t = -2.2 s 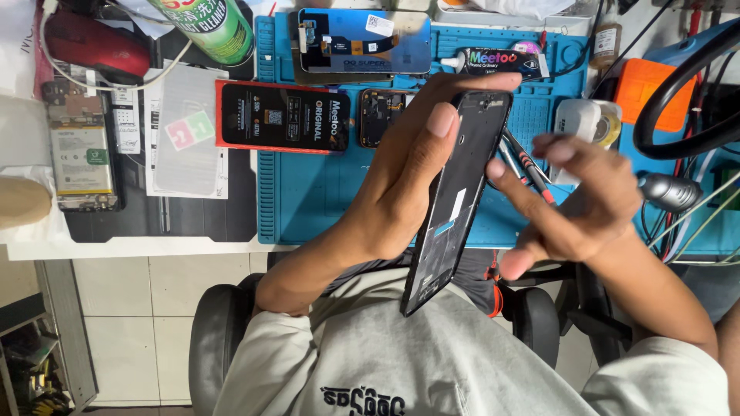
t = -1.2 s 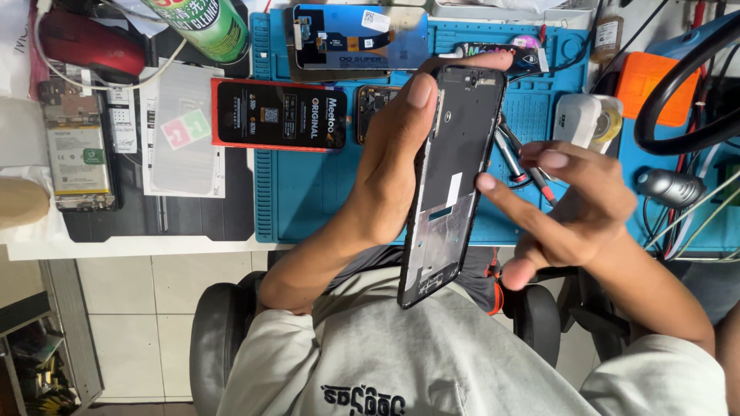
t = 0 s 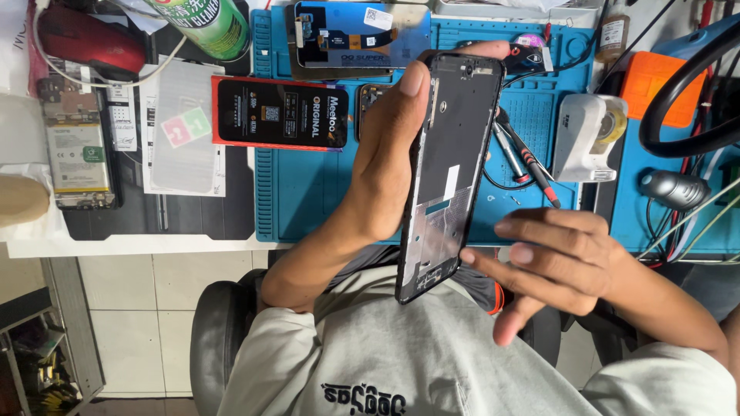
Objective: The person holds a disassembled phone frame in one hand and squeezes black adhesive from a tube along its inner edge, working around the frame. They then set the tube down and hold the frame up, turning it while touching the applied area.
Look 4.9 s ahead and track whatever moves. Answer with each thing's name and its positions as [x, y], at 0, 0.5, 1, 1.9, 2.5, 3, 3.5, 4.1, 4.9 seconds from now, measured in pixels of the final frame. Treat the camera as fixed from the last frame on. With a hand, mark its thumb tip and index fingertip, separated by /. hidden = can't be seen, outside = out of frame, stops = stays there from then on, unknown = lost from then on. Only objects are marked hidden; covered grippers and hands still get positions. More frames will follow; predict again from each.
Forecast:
black disassembled phone frame: [450, 176] [454, 178] [449, 173] [459, 175] [458, 174] [460, 197] [459, 199] [460, 206] [467, 214]
left hand: [410, 71]/[489, 65] [413, 67]/[501, 65] [403, 65]/[490, 58] [419, 74]/[495, 65] [413, 66]/[498, 61] [422, 84]/[504, 82] [424, 92]/[505, 90] [423, 104]/[497, 96] [431, 113]/[505, 104]
right hand: [494, 354]/[477, 252] [500, 317]/[489, 215] [504, 345]/[485, 244] [494, 316]/[496, 217] [495, 324]/[488, 231] [501, 295]/[509, 187] [504, 339]/[499, 228] [517, 304]/[516, 193] [506, 311]/[530, 230]

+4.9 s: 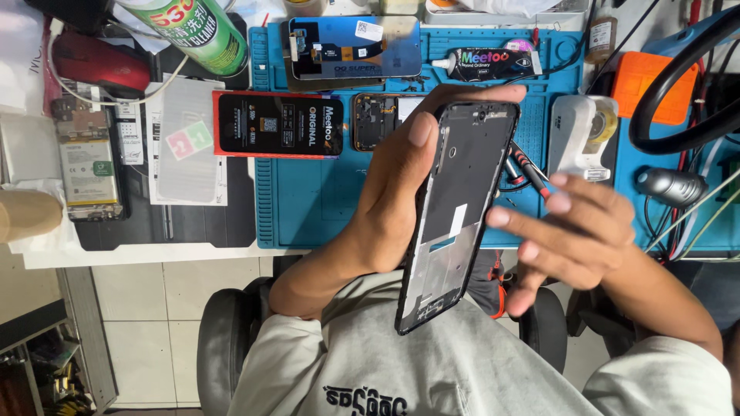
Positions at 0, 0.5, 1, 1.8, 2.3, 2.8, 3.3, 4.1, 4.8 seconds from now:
black disassembled phone frame: [457, 215] [456, 215] [463, 217] [455, 213] [454, 205] [451, 198] [443, 182] [420, 156] [403, 164]
left hand: [416, 118]/[491, 108] [418, 120]/[495, 111] [425, 124]/[500, 118] [414, 113]/[490, 102] [410, 100]/[487, 90] [402, 103]/[479, 83] [386, 87]/[470, 68] [330, 95]/[421, 48] [276, 166]/[399, 77]
right hand: [506, 312]/[523, 230] [506, 315]/[533, 236] [504, 311]/[550, 244] [490, 299]/[538, 210] [502, 318]/[568, 244] [492, 322]/[559, 242] [490, 359]/[526, 277] [501, 365]/[554, 262] [475, 317]/[550, 246]

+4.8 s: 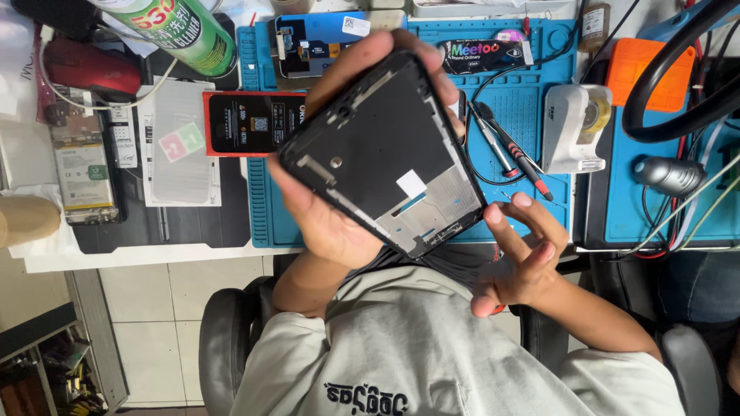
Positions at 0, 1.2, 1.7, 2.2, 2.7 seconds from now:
black disassembled phone frame: [387, 159] [371, 223] [371, 210] [366, 202] [369, 188]
left hand: [258, 165]/[381, 72] [229, 293]/[331, 159] [231, 283]/[322, 129] [236, 266]/[317, 123] [243, 242]/[326, 110]
right hand: [471, 312]/[544, 239] [484, 330]/[569, 281] [480, 342]/[563, 293] [481, 324]/[548, 263] [488, 358]/[547, 260]

